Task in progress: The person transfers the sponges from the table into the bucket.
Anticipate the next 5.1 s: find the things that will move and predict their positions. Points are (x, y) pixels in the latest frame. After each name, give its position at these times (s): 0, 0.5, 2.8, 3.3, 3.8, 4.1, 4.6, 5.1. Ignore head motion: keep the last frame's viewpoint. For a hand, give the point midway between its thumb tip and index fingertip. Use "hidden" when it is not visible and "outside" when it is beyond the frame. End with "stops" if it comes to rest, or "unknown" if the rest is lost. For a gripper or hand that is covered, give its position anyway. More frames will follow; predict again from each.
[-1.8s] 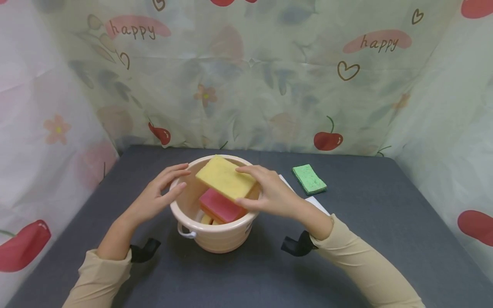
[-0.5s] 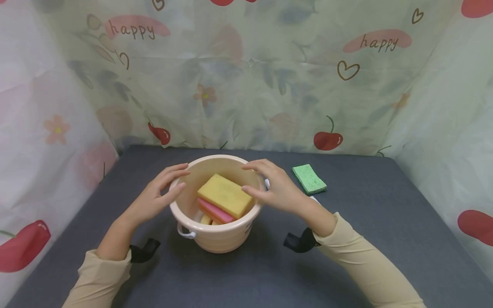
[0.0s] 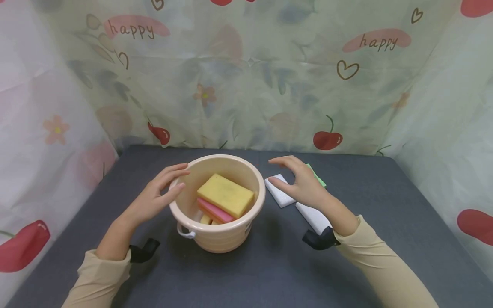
green sponge: (315, 177) (315, 177) (308, 178) (308, 177) (308, 177) (310, 174) (315, 164) (317, 160)
right hand: (269, 171) (294, 168) (310, 179) (309, 181) (311, 178) (312, 174) (317, 167) (320, 164)

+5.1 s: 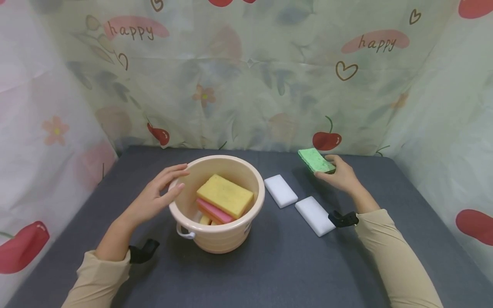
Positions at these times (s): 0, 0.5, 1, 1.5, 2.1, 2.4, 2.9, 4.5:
green sponge: (317, 161) (317, 157) (317, 153) (311, 150) (305, 149) (299, 148) (289, 151) (243, 176)
right hand: (319, 165) (319, 160) (319, 158) (314, 156) (310, 155) (305, 156) (296, 159) (255, 183)

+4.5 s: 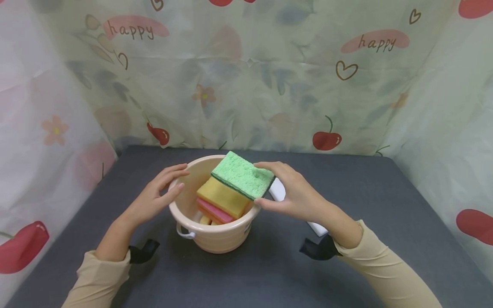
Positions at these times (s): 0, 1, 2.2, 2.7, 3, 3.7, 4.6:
green sponge: (243, 175) (221, 190) (210, 197) (207, 213) stops
right hand: (255, 183) (235, 194) (221, 198) (223, 199) (240, 188) (281, 178) (303, 192)

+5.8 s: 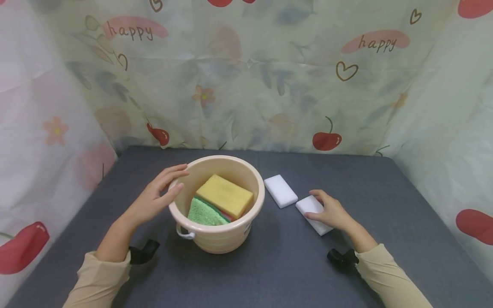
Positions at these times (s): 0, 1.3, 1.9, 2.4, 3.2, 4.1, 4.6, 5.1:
white sponge: (316, 215) (318, 196) (314, 188) (309, 184) (293, 178) (274, 174) (259, 175) (244, 177)
right hand: (305, 201) (308, 185) (306, 175) (300, 172) (285, 166) (266, 164) (250, 167) (235, 169)

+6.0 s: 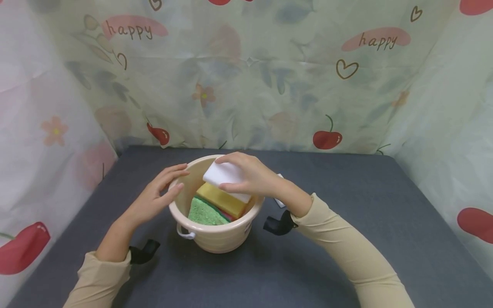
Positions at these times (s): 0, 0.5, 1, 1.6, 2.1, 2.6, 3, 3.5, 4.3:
white sponge: (228, 180) (227, 186) (229, 193) stops
right hand: (220, 174) (219, 178) (236, 170) (270, 167) (282, 176) (284, 185) (284, 190) stops

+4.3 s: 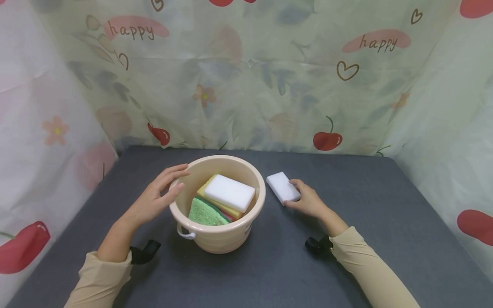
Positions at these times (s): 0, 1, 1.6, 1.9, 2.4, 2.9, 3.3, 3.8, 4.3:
white sponge: (283, 188) (286, 180) (288, 173) (287, 170) (285, 165) (282, 163) (278, 162) hidden hidden
right hand: (286, 190) (288, 185) (291, 179) (291, 177) (290, 175) (288, 174) (286, 174) (279, 176) (264, 185)

